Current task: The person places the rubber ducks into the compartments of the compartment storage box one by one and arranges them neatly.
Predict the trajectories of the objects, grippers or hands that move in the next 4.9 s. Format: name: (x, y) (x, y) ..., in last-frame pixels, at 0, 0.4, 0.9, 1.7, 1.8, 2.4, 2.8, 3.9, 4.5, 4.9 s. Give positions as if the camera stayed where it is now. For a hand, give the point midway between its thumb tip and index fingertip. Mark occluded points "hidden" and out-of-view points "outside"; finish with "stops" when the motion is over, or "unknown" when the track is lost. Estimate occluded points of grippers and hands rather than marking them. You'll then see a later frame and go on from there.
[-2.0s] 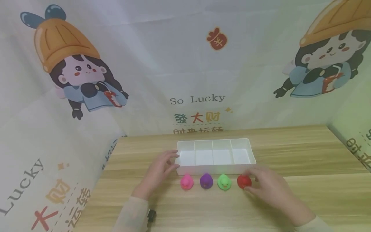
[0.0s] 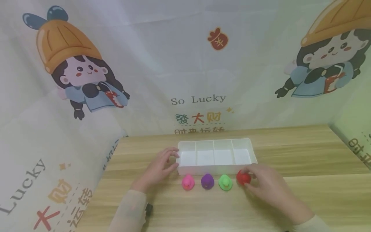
red rubber duck: (243, 178) (241, 177) (239, 175) (234, 171) (232, 171) (227, 170) (223, 168) (213, 165) (208, 163) (203, 162)
right hand: (233, 175) (232, 175) (231, 173) (225, 169) (224, 169) (219, 168) (216, 166) (206, 163) (201, 161) (197, 160)

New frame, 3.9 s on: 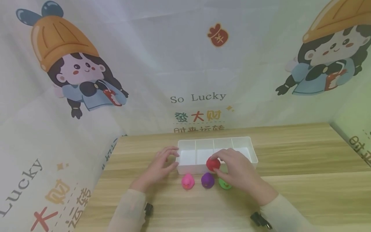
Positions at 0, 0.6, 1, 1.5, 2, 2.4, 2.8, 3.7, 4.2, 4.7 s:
red rubber duck: (213, 164) (208, 162) (203, 161) (200, 159) (194, 157) (192, 155) (189, 155) stops
right hand: (206, 162) (201, 160) (197, 159) (193, 157) (188, 155) (186, 152) (184, 152) stops

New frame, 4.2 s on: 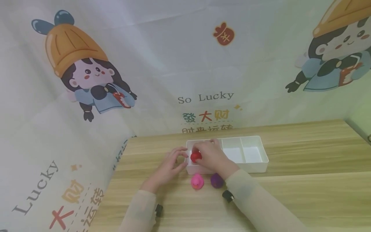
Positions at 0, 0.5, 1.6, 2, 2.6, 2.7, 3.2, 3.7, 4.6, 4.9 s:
right hand: (190, 153) (191, 154) (192, 156) (189, 153) (191, 150) (192, 150) (199, 152) (204, 153) (212, 155) (214, 155)

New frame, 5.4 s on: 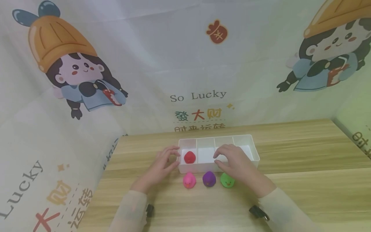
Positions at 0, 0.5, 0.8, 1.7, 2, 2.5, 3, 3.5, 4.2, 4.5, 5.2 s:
right hand: (209, 156) (213, 160) (216, 162) (221, 171) (221, 174) (220, 178) (221, 178) (220, 178) (220, 176) (220, 176) (219, 174)

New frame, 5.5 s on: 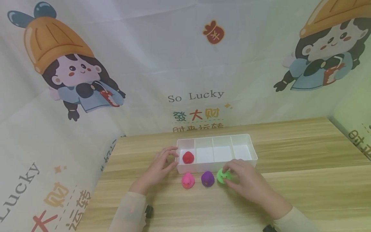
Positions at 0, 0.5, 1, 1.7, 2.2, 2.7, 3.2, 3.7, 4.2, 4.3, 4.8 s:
green rubber duck: (223, 176) (222, 174) (220, 171) (217, 167) (215, 163) (213, 160) (212, 158) (210, 157) (208, 156) stops
right hand: (216, 172) (214, 171) (213, 168) (211, 164) (209, 160) (207, 157) (205, 155) (203, 154) (202, 153) stops

